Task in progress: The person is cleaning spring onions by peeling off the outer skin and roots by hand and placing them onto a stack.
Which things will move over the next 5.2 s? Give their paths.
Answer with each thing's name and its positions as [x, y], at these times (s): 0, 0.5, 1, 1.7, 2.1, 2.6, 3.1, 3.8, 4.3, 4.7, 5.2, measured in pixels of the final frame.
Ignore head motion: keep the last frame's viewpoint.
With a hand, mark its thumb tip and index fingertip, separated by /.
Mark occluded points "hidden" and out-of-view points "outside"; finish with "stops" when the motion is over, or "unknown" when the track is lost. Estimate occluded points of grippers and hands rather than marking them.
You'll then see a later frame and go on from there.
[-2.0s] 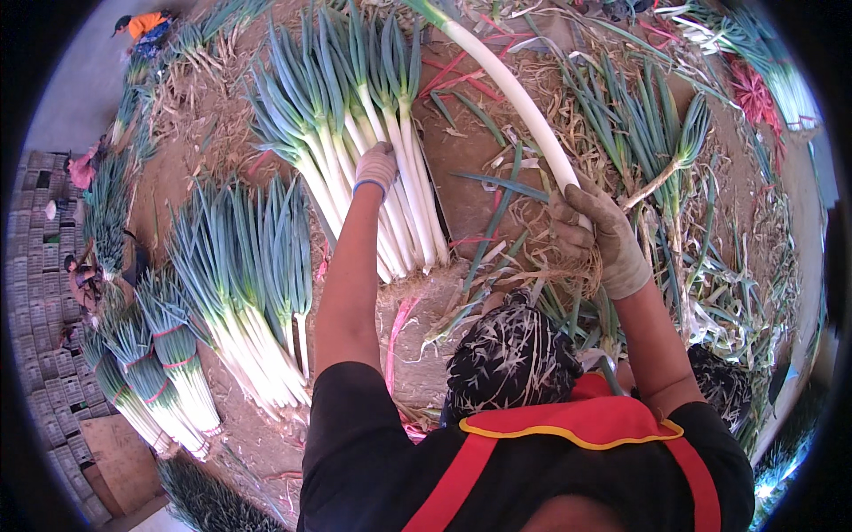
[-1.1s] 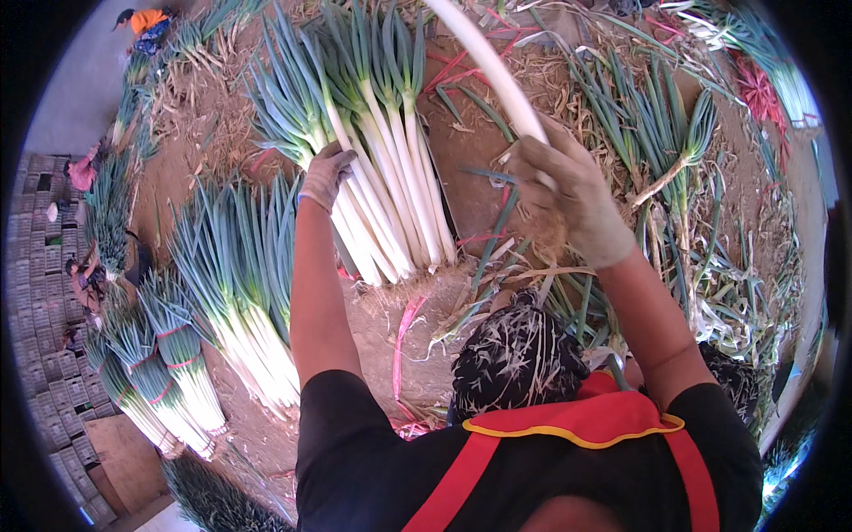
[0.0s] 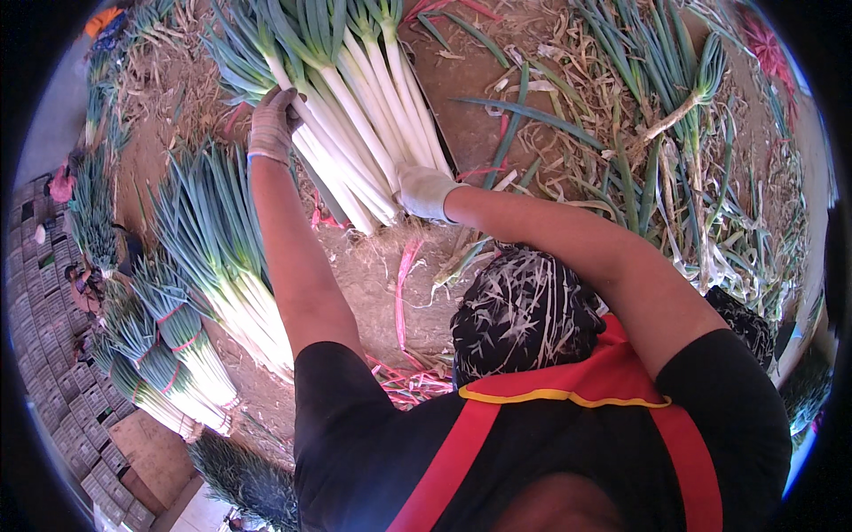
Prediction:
spring onion with fanned leaves: [688, 104] [688, 104] [688, 104] [688, 104] [688, 104] [701, 108] [786, 186] [761, 167] [719, 81] hidden [763, 158]
left hand: [290, 90]/[293, 85] [335, 106]/[283, 97] [365, 97]/[313, 82] [424, 239]/[416, 239] [441, 224]/[435, 215] [422, 258]/[417, 246] [655, 100]/[645, 83] [777, 131]/[770, 114] [730, 40]/[723, 23] [751, 207]/[744, 202] [768, 77]/[754, 62]
right hand: [399, 193]/[405, 182] [402, 190]/[404, 184] [439, 219]/[439, 202] [593, 266]/[585, 259] [590, 267]/[590, 259] [627, 136]/[634, 125] [709, 225]/[704, 214] [784, 188]/[774, 165] [680, 278]/[677, 249] [786, 280]/[765, 262] [730, 249]/[716, 243]

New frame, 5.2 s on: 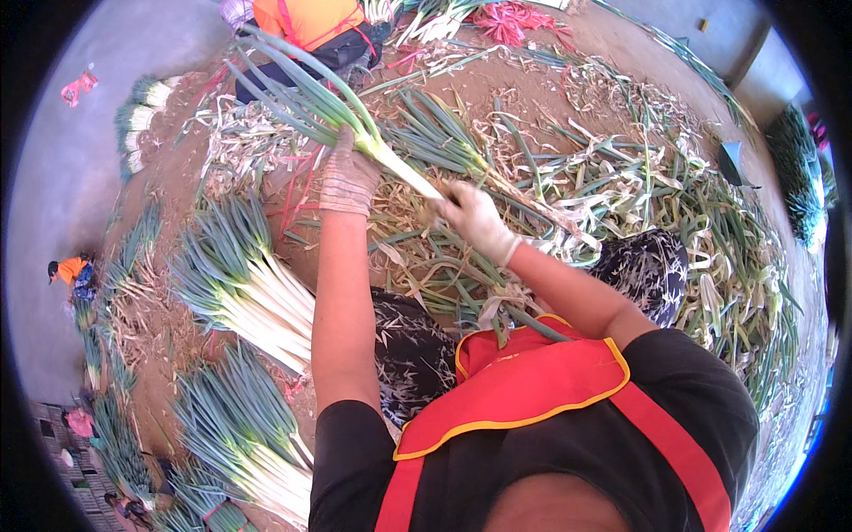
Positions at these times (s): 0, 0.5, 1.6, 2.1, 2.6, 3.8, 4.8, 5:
spring onion with fanned leaves: [382, 153] [341, 155] [298, 189] [296, 172] [307, 177] [302, 182] [285, 142] [247, 152]
left hand: [344, 125]/[356, 118] [308, 132]/[326, 127] [240, 172]/[265, 159] [245, 158]/[283, 149] [238, 160]/[289, 130] [234, 162]/[277, 160] [315, 135]/[320, 139] [268, 154]/[271, 156]
right hand: [433, 203]/[442, 210] [388, 179]/[386, 180] [420, 256]/[408, 244] [369, 212]/[377, 202] [374, 185]/[368, 212] [497, 247]/[497, 230] [416, 218]/[412, 226] [475, 275]/[477, 280]

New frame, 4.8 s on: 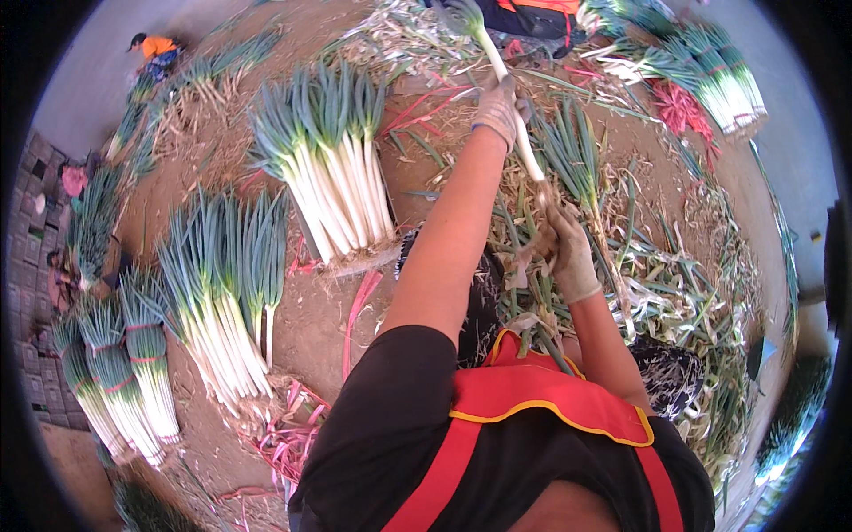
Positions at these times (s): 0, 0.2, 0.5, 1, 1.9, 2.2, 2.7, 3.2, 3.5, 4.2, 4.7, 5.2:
spring onion with fanned leaves: [495, 60] [444, 40] [332, 81] [326, 159] [348, 152] hidden hidden hidden hidden hidden hidden hidden
large leafy spring onion: [594, 219] [594, 219] [594, 219] [594, 219] [594, 219] [594, 219] [588, 209] [572, 156] [571, 149] [552, 138] [556, 136] [522, 91]
left hand: [510, 75]/[511, 81] [461, 56]/[459, 60] [349, 107]/[349, 107] [340, 176]/[330, 175] [359, 186]/[342, 166] [347, 192]/[343, 172] [390, 134]/[385, 121] [562, 130]/[557, 133] [579, 145]/[580, 138] [553, 103]/[561, 99] [555, 94]/[560, 89] [511, 69]/[513, 61]
right hand: [556, 206]/[544, 209] [547, 285]/[543, 290] [555, 299]/[552, 304] [544, 304]/[540, 309] [531, 306]/[528, 310] [567, 272]/[576, 268] [577, 272]/[580, 270] [571, 261]/[584, 246] [570, 267]/[589, 246] [570, 230]/[585, 212] [571, 110]/[570, 108] [587, 213]/[570, 213]

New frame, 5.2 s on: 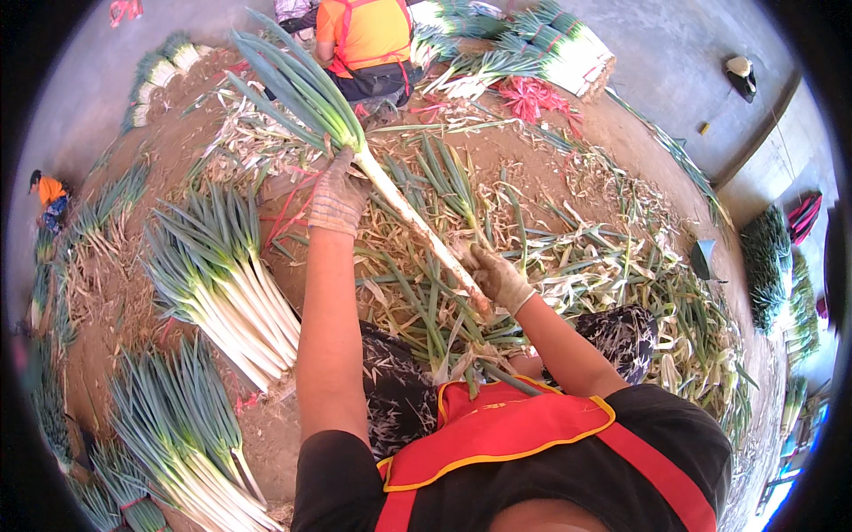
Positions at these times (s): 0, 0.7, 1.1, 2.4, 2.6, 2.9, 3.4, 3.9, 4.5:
large leafy spring onion: [367, 162] [388, 116] [381, 113] [315, 134] [320, 129] [313, 157] [327, 145] [451, 123] [462, 106]
left hand: [346, 151]/[347, 140] [459, 223]/[457, 222] [382, 162]/[399, 156] [329, 144]/[340, 145] [342, 149]/[357, 154] [325, 158]/[339, 165] [336, 158]/[341, 168] [430, 180]/[431, 174] [435, 164]/[433, 157]
right hand: [469, 248]/[455, 256] [467, 221]/[446, 247] [445, 231]/[438, 235] [425, 283]/[419, 265] [407, 267]/[405, 246] [417, 274]/[408, 272] [455, 318]/[447, 300] [502, 178]/[510, 151] [567, 170]/[560, 170]

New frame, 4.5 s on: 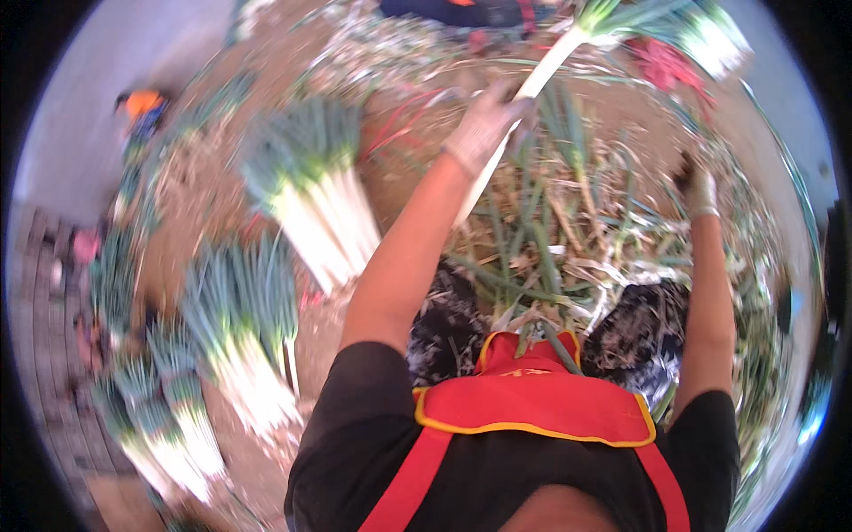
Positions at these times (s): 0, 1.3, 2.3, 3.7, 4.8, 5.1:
large leafy spring onion: [564, 47] [492, 176] [322, 190] [329, 188] hidden hidden
long spring onion with yellowish sheath: [583, 180] [583, 180] [583, 180] [583, 180] [560, 122] [543, 133]
left hand: [524, 105]/[525, 97] [441, 226]/[435, 208] [338, 213]/[328, 215] [388, 299]/[382, 292] [475, 133]/[473, 124] [529, 119]/[541, 120]
right hand: [679, 146]/[673, 145] [533, 147]/[531, 141] [570, 169]/[569, 170] [586, 200]/[587, 203] [561, 218]/[569, 204] [542, 228]/[556, 211]

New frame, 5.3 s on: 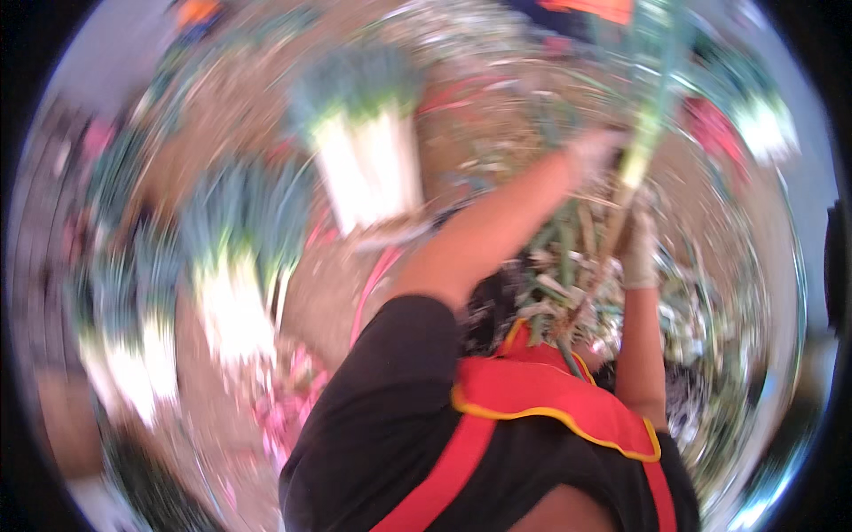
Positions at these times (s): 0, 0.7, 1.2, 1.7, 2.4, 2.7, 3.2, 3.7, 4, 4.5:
long spring onion with yellowish sheath: [634, 166] [554, 84] [572, 87] [630, 54] [597, 109] [592, 102] [575, 85] [505, 66] [517, 74] [539, 64]
left hand: [634, 137]/[640, 144] [545, 51]/[552, 47] [583, 93]/[587, 83] [591, 131]/[601, 117] [615, 99]/[613, 95] [596, 83]/[602, 88] [577, 63]/[590, 70] [494, 31]/[517, 43] [498, 28]/[523, 35] [543, 62]/[550, 78]
right hand: [640, 199]/[621, 188] [588, 256]/[592, 239] [605, 248]/[589, 243] [647, 237]/[616, 246] [606, 164]/[589, 170] [622, 156]/[602, 158] [574, 191]/[565, 190] [545, 305]/[553, 292] [577, 247]/[561, 247] [565, 210]/[573, 197]

